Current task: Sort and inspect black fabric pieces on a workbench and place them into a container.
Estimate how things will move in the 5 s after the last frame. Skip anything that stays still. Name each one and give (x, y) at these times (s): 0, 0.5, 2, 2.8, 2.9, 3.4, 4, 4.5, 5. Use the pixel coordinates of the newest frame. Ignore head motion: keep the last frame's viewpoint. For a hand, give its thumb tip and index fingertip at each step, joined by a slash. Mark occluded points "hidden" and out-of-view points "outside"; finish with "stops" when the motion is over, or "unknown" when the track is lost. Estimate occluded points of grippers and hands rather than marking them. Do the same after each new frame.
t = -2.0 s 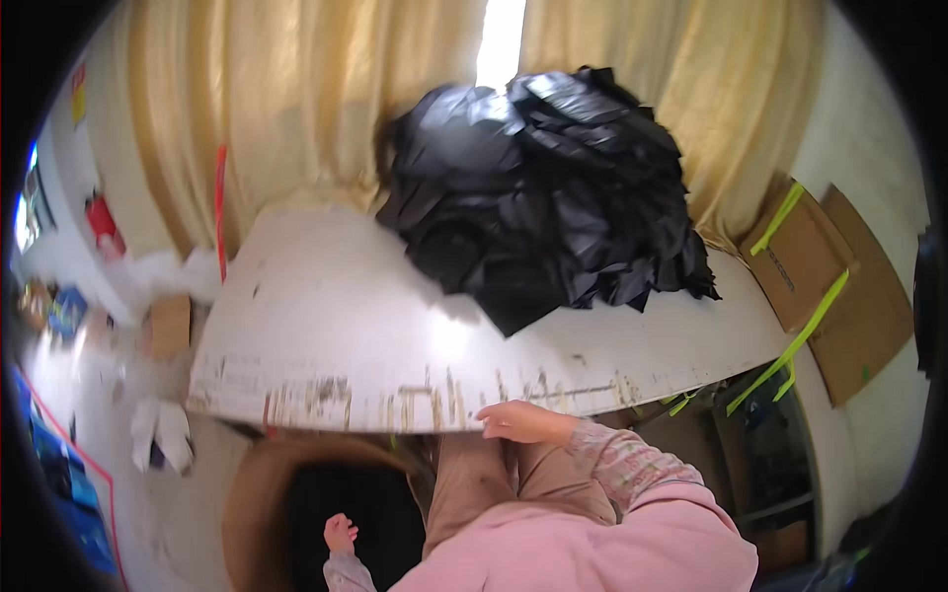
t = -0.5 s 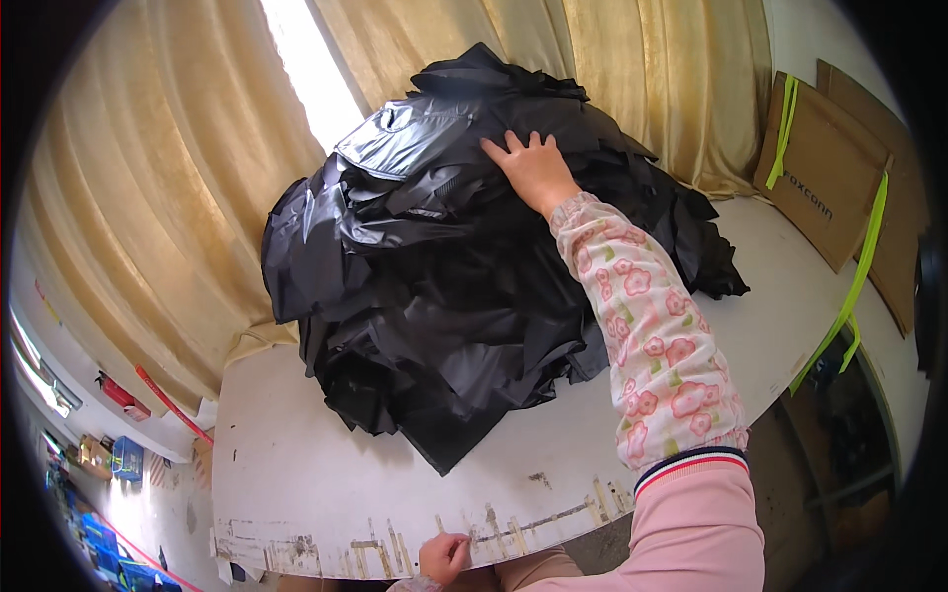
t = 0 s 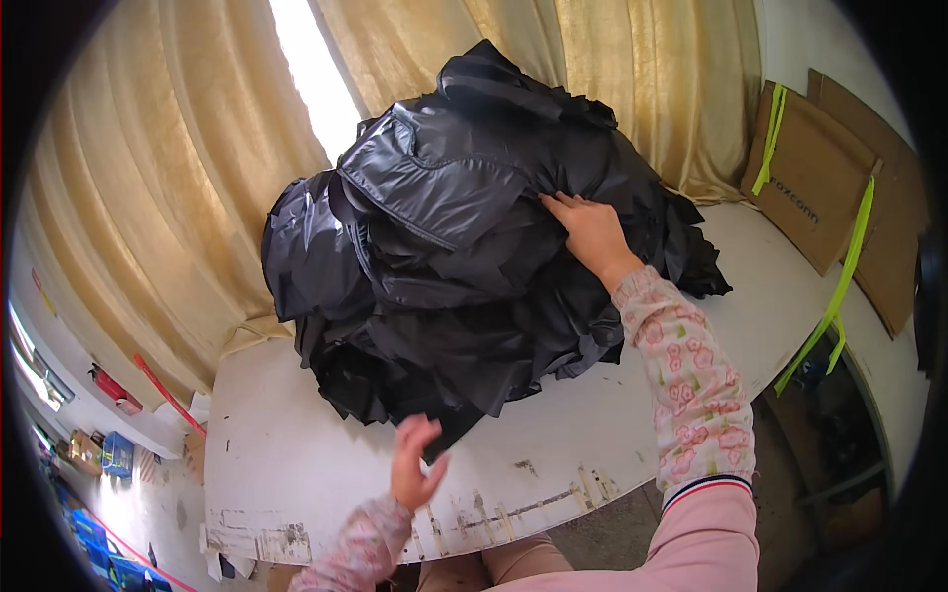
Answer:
bundle of black fabric pieces: (481, 185) (548, 234) (644, 326) (651, 353) (648, 352) (642, 323) (638, 321) (638, 345) (638, 345)
black fabric panel with mesh: hidden hidden hidden hidden hidden (690, 335) (687, 360) (692, 377) (494, 429)
left hand: (447, 458)/(438, 429) (540, 224)/(522, 142) (602, 450)/(613, 404) (574, 499)/(598, 462) (568, 502)/(591, 464) (528, 450)/(553, 413) (526, 436)/(547, 405) (542, 471)/(559, 444) (462, 464)/(454, 422)
right hand: (569, 221)/(546, 197) (618, 317)/(598, 290) (628, 330)/(654, 294) (640, 417)/(679, 384) (633, 424)/(674, 389) (578, 406)/(615, 364) (591, 392)/(610, 366) (658, 412)/(662, 407) (477, 411)/(494, 409)

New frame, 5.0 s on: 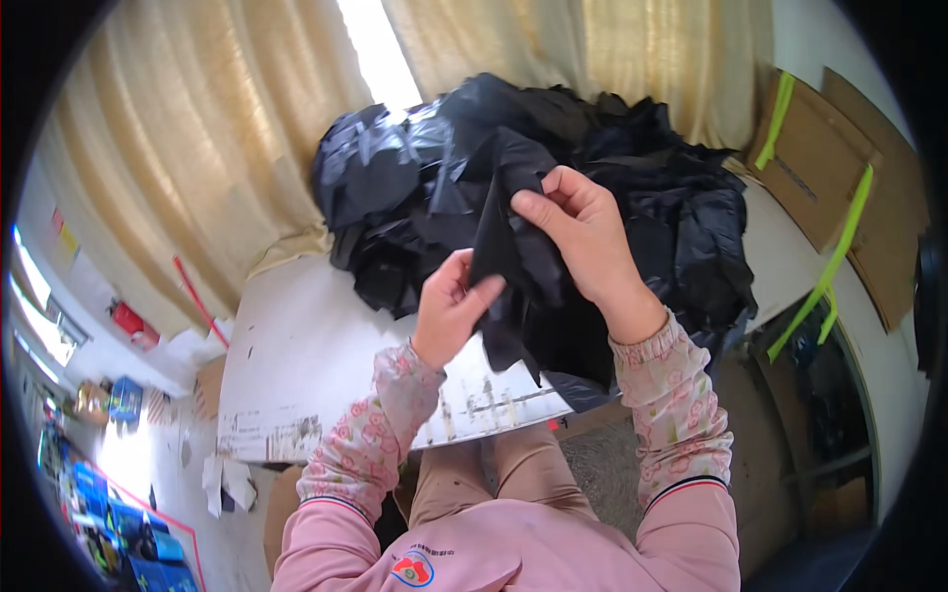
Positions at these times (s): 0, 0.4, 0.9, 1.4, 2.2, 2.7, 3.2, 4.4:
black fabric panel with mesh: (526, 252) (401, 367) (386, 398) (400, 386) (349, 374) (361, 337) (381, 391) (372, 398)
left hand: (499, 284)/(494, 252) (393, 319)/(402, 319) (374, 360)/(377, 337) (401, 382)/(415, 354) (343, 340)/(345, 328) (382, 400)/(391, 380) (349, 425)/(369, 412) (461, 465)/(460, 423)
right hand: (521, 201)/(531, 207) (423, 362)/(432, 319) (430, 351)/(414, 346) (477, 298)/(478, 293) (402, 325)/(412, 308) (379, 266)/(380, 274) (434, 325)/(445, 317) (443, 398)/(436, 368)

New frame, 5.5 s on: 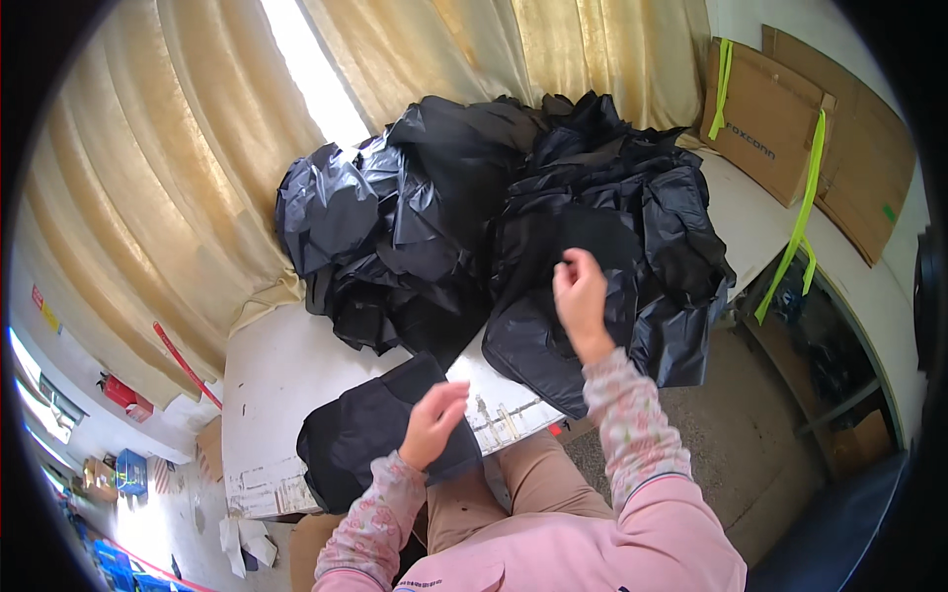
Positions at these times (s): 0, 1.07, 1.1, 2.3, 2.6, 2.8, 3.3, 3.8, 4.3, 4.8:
black fabric panel with mesh: (555, 303) (450, 368) (445, 367) (453, 417) (455, 429) (468, 433) (425, 324) (401, 368) (410, 384) (337, 425)
left hand: (463, 405)/(463, 380) (427, 379)/(409, 345) (413, 373)/(403, 345) (387, 362)/(405, 352) (352, 372)/(369, 369) (381, 373)/(389, 362) (459, 466)/(471, 436) (432, 401)/(453, 378) (278, 408)/(300, 401) (248, 432)/(238, 428)
right hand: (557, 270)/(565, 259) (434, 402)/(433, 357) (435, 409)/(440, 350) (435, 394)/(423, 359) (468, 377)/(463, 357) (468, 390)/(470, 365) (464, 214)/(462, 220) (448, 332)/(454, 326) (528, 318)/(525, 311) (430, 397)/(433, 378)

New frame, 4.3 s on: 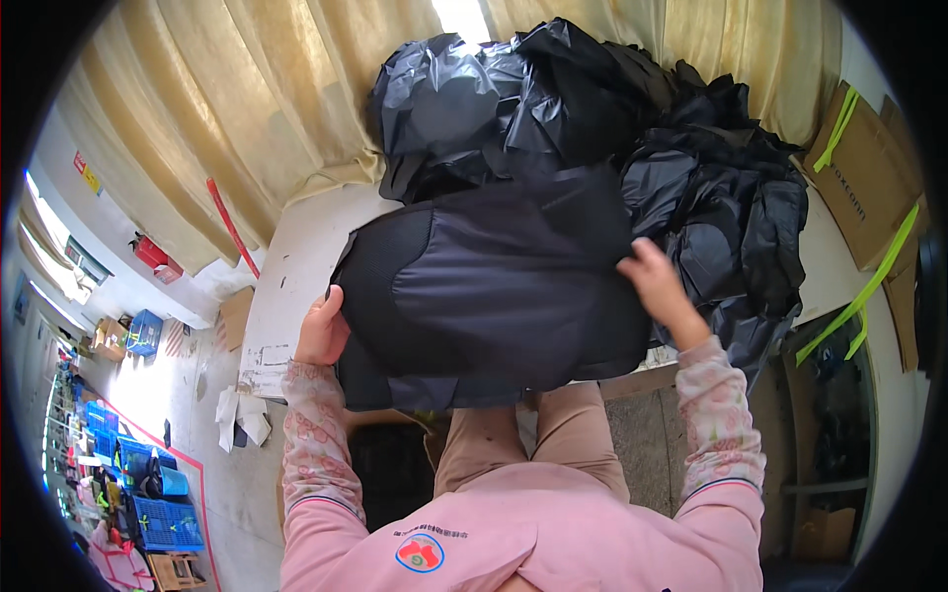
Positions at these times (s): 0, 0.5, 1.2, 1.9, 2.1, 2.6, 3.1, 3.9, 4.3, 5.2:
black fabric panel with mesh: (489, 293) (388, 317) (428, 339) (429, 335) (422, 344) stops
black fabric panel with mesh: hidden hidden hidden hidden (719, 311) (712, 310) (719, 298) (610, 344) (606, 351) (571, 341)
left hand: (338, 284)/(364, 282) (288, 305)/(278, 299) (479, 419)/(509, 382) (486, 394)/(503, 359) (488, 413)/(509, 375) (499, 415)/(505, 375) (504, 362)/(506, 326) (537, 319)/(539, 254) (565, 317)/(589, 273) (557, 293)/(571, 275)
right hand: (627, 265)/(626, 257) (503, 313)/(510, 294) (496, 255)/(497, 265) (508, 354)/(507, 331) (575, 314)/(574, 302) (727, 320)/(736, 327) (670, 290)/(668, 280) (628, 360)/(618, 343) (651, 382)/(633, 378) (592, 306)/(598, 270)

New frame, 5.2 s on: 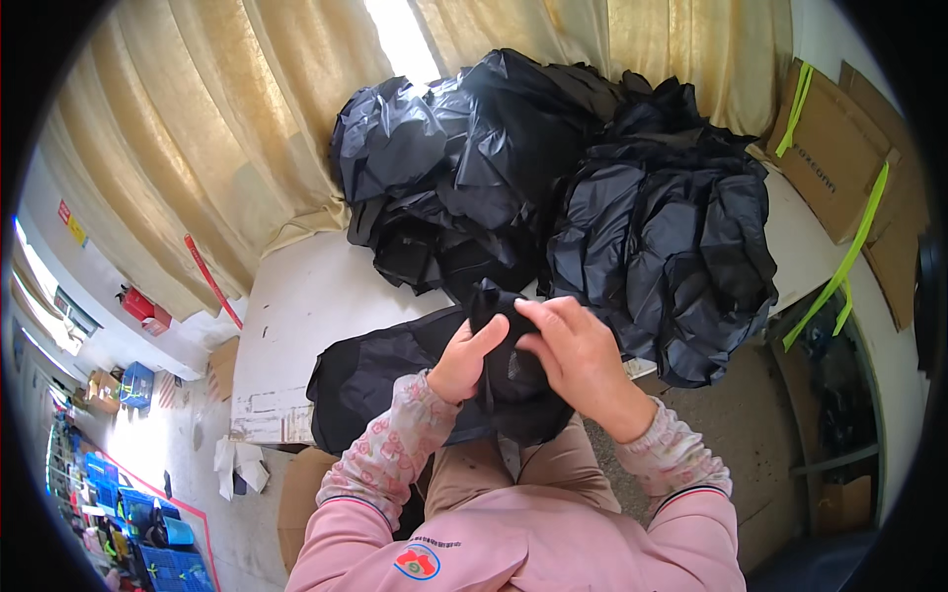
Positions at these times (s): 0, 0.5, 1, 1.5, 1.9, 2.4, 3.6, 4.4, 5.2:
black fabric panel with mesh: (518, 370) (515, 372) (513, 376) (516, 323) (511, 270) (487, 344) (384, 310) (381, 315) (341, 319)
left hand: (503, 325)/(517, 305) (465, 313)/(478, 307) (439, 283)/(456, 301) (462, 349)/(462, 331) (511, 400)/(491, 373) (452, 351)/(499, 343) (372, 261)/(355, 240) (358, 258)/(337, 234) (364, 398)/(388, 385)
right hand: (535, 334)/(534, 300) (547, 329)/(536, 305) (550, 352)/(564, 331) (578, 267)/(597, 260) (576, 200)/(578, 205) (536, 278)/(546, 277) (524, 271)/(526, 254) (536, 220)/(538, 196) (307, 212)/(314, 197)

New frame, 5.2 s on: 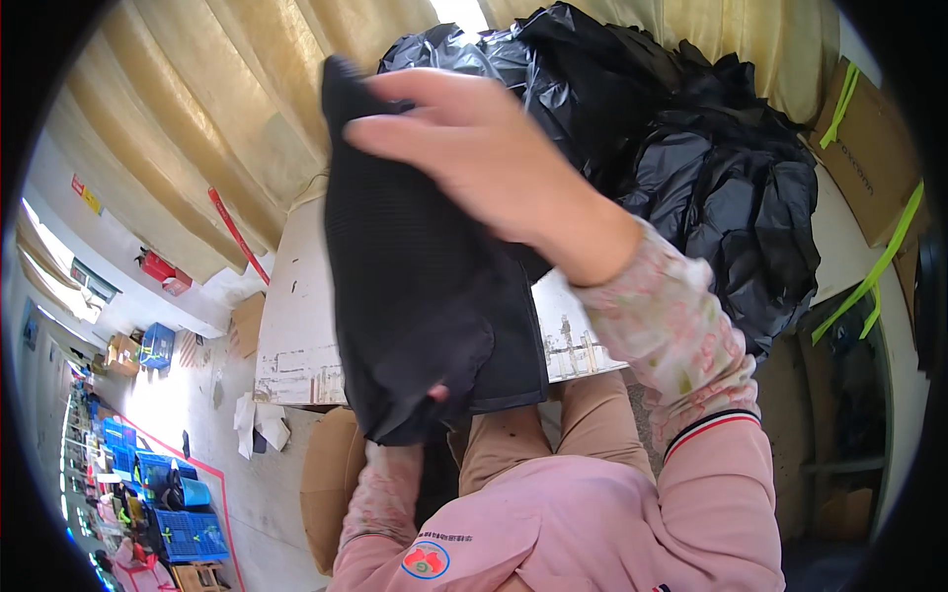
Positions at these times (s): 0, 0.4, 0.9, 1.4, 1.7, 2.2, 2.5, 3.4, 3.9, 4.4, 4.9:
black fabric panel with mesh: (407, 274) (438, 347) (462, 333) (478, 348) stops
black fabric panel with mesh: hidden hidden (782, 232) (793, 233) (774, 243) (529, 277) (527, 326) (559, 315) (582, 344) (567, 323) (531, 331)
left hand: (410, 360)/(436, 346) (360, 357)/(339, 348) (513, 412)/(511, 361) (509, 410)/(505, 360) (532, 382)/(533, 340) (502, 285)/(514, 251) (510, 289)/(528, 268) (600, 343)/(574, 262) (563, 343)/(566, 328) (539, 319)/(552, 268) (474, 260)/(481, 250)
right hand: (379, 143)/(381, 129) (530, 343)/(542, 324) (533, 335)/(543, 320) (777, 283)/(791, 275) (717, 245)/(726, 242) (612, 346)/(615, 318) (595, 341)/(579, 296) (573, 326)/(585, 291) (657, 271)/(650, 257) (657, 250)/(666, 211) (608, 298)/(610, 278)

